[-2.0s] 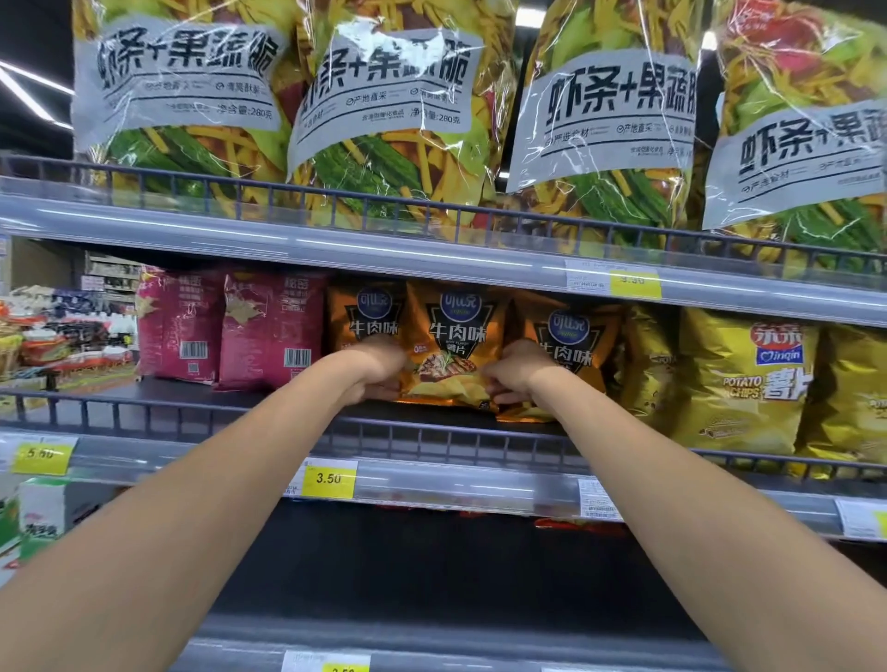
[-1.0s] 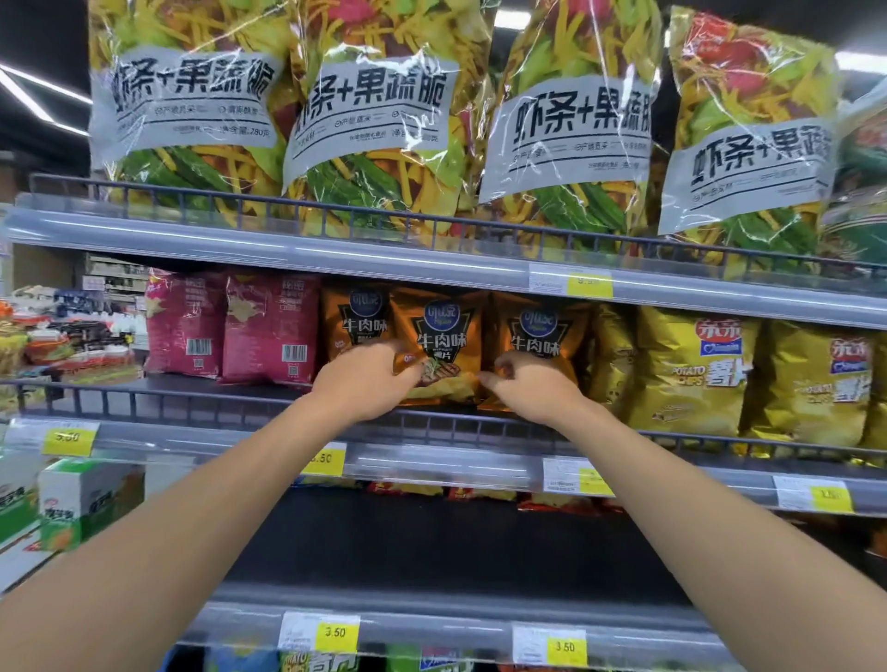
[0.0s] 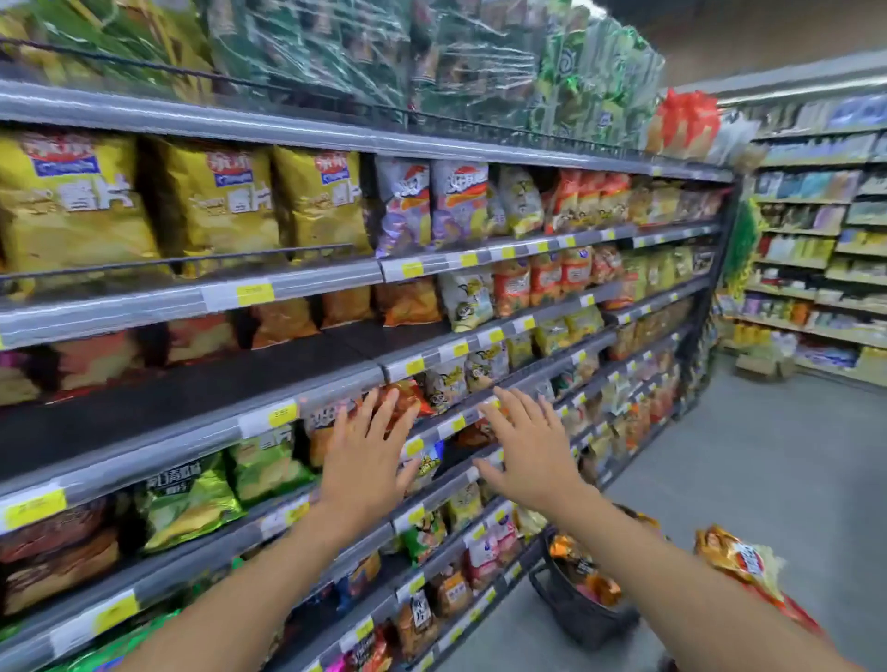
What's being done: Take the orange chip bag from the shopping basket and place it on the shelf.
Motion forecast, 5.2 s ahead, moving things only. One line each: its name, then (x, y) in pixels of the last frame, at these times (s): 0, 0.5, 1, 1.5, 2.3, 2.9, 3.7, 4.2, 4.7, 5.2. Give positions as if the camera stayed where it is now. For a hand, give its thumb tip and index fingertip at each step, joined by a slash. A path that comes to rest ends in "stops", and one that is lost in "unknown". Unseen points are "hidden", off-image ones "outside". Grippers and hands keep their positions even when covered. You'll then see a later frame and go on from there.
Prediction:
orange beef-flavor chip bag: hidden (588, 540) (588, 540) (588, 540) (594, 534) (588, 517) (604, 528) (586, 534) (587, 535) (595, 523)
orange beef-flavor chip bag: hidden hidden (645, 550) (645, 550) (645, 550) (645, 550) (645, 550) (643, 547) (637, 535) (624, 522)
left hand: (421, 458)/(408, 415) (564, 476)/(553, 452) (584, 475)/(574, 465) (599, 472)/(584, 451) (590, 536)/(569, 516) (590, 502)/(582, 506) (607, 509)/(599, 521) (590, 515)/(575, 518) (591, 517)/(576, 519) (604, 505)/(587, 508)
right hand: (471, 457)/(480, 408) (622, 487)/(637, 465) (647, 471)/(662, 457) (657, 459)/(665, 451) (635, 515)/(638, 510) (615, 499)/(620, 509) (617, 511)/(615, 513) (643, 530)/(657, 526) (642, 520)/(648, 515) (626, 501)/(628, 509)

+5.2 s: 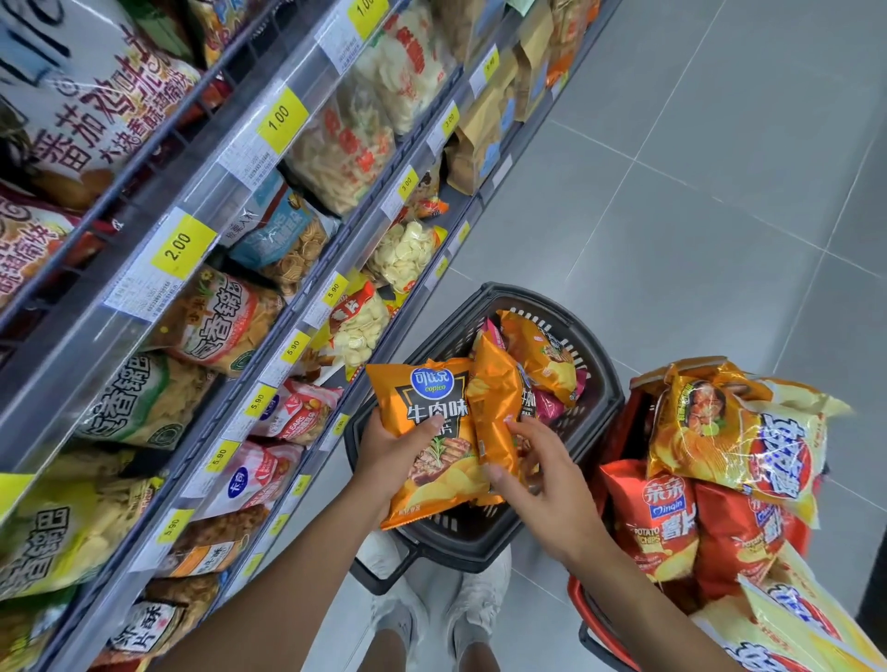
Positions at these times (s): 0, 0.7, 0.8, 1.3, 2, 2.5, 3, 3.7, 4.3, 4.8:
orange beef-flavor chip bag: (430, 439) (392, 453) (368, 489) hidden hidden hidden hidden hidden hidden hidden
orange beef-flavor chip bag: (499, 413) (586, 396) (621, 423) outside hidden hidden hidden hidden hidden hidden
left hand: (445, 416)/(413, 400) (442, 424)/(387, 354) (424, 482)/(371, 374) unknown
right hand: (495, 461)/(507, 419) (642, 480)/(673, 331) (708, 614)/(666, 357) unknown

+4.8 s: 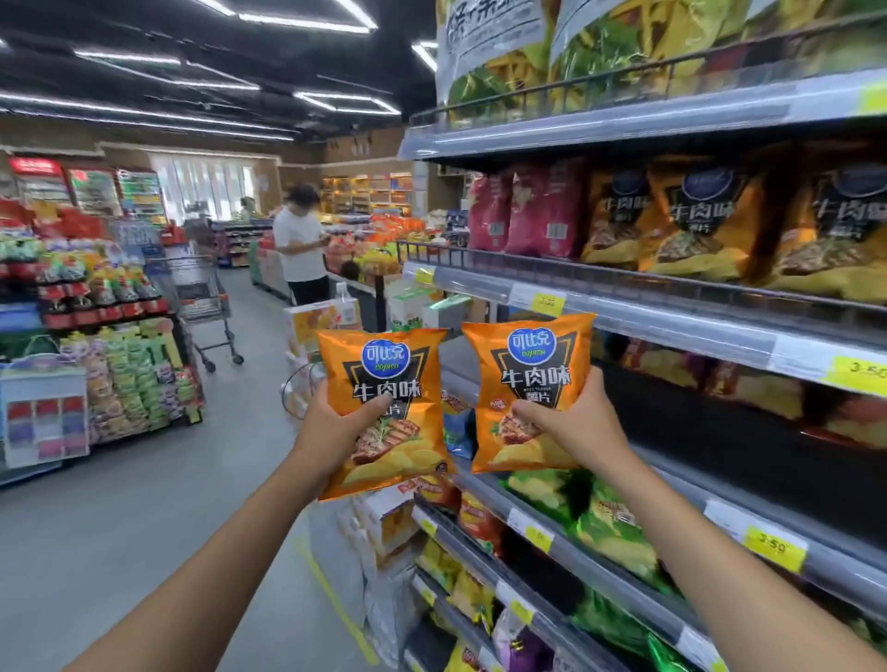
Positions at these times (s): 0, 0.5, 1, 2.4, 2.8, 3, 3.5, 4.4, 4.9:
orange beef-flavor chip bag: (384, 410) (509, 343) (489, 279) (448, 289) (448, 288) (448, 286) (493, 267) (726, 221) (807, 215)
orange beef-flavor chip bag: (529, 394) (630, 360) (601, 285) (606, 211) (596, 217) stops
left hand: (393, 395)/(366, 374) (516, 333)/(507, 315) (494, 267)/(498, 254) (452, 273)/(448, 265) (451, 275)/(449, 265) (448, 272)/(451, 260) (497, 254)/(501, 240) (725, 179)/(723, 213) (771, 211)/(777, 186)
right hand: (512, 406)/(563, 373) (608, 371)/(682, 339) (588, 279)/(620, 275) (586, 206)/(631, 205) (583, 219)/(618, 234) (577, 225)/(616, 225) (613, 219)/(680, 197) (743, 223)/(789, 252) (835, 199)/outside

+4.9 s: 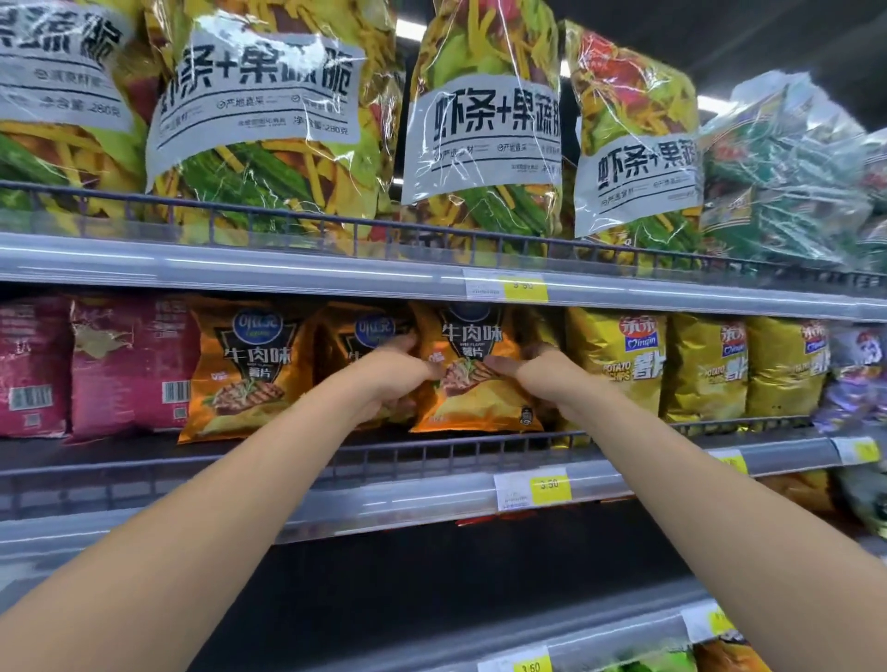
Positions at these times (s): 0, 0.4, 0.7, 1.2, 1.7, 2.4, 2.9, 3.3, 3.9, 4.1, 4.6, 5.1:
orange beef-flavor chip bag: (473, 367) (470, 370) (469, 371) (468, 370) (506, 377) hidden hidden hidden hidden hidden hidden hidden
left hand: (447, 364)/(432, 340) (447, 380)/(434, 345) (448, 390)/(441, 366) (448, 394)/(437, 369) (641, 540)/(598, 447) outside outside outside outside outside outside outside
right hand: (479, 352)/(511, 350) (476, 368)/(508, 354) (480, 373)/(504, 369) (492, 382)/(523, 393) (719, 536)/(724, 467) outside outside outside outside outside outside outside

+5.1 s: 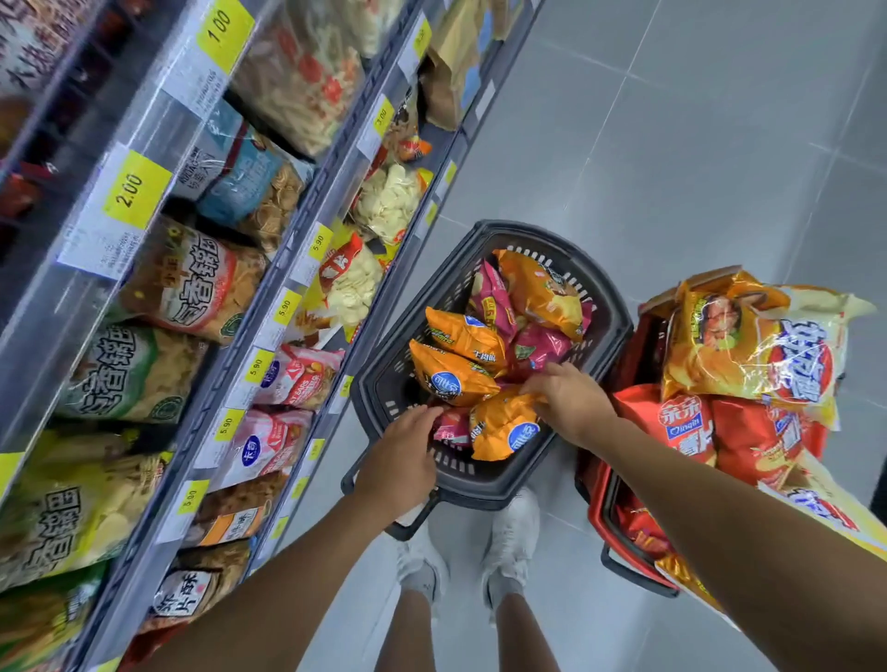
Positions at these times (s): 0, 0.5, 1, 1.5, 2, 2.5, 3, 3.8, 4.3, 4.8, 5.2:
orange beef-flavor chip bag: (504, 423) (514, 389) (497, 413) (470, 418) (435, 427) (355, 426) (353, 423) (365, 322) hidden hidden hidden
orange beef-flavor chip bag: (450, 376) (450, 376) (450, 376) (450, 376) (450, 376) (455, 376) (445, 376) (734, 4) hidden hidden hidden
left hand: (424, 450)/(440, 404) (480, 383)/(448, 356) (505, 421)/(483, 384) (473, 406)/(462, 405) (439, 425)/(427, 411) (353, 419)/(330, 412) (348, 418)/(325, 408) unknown
right hand: (531, 402)/(520, 389) (555, 322)/(563, 340) (547, 321)/(536, 345) (481, 398)/(490, 400) (444, 398)/(452, 399) (476, 398)/(489, 363) (466, 367)/(467, 368) unknown

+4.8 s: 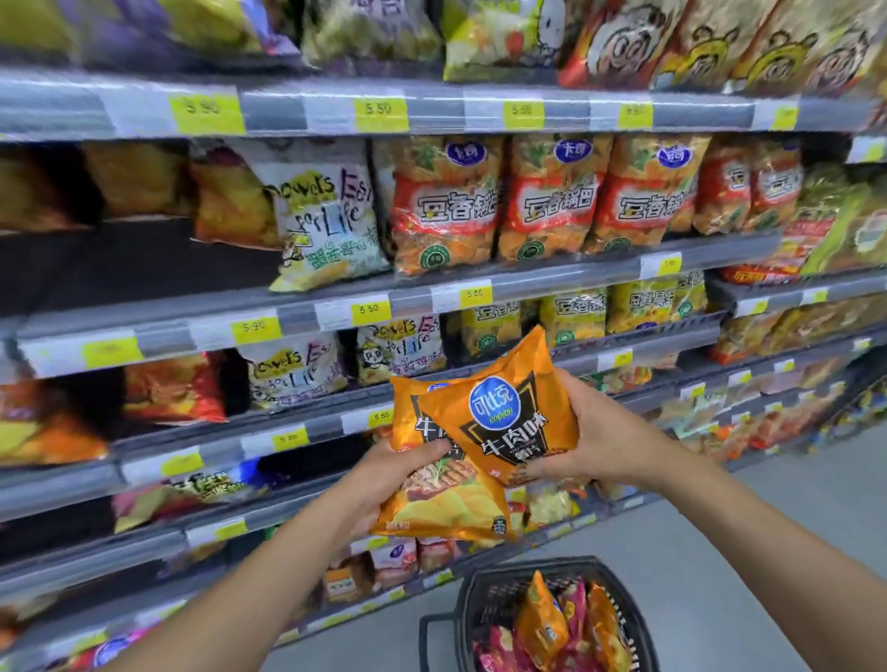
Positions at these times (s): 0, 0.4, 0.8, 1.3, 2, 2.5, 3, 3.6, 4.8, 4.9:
orange beef-flavor chip bag: (441, 464) (261, 511) outside hidden hidden hidden hidden hidden hidden hidden
orange beef-flavor chip bag: (504, 409) (343, 435) (15, 482) outside hidden hidden hidden hidden outside outside
left hand: (453, 453)/(444, 449) (267, 505)/(268, 485) outside unknown
right hand: (522, 470)/(512, 374) (352, 511)/(328, 381) outside unknown

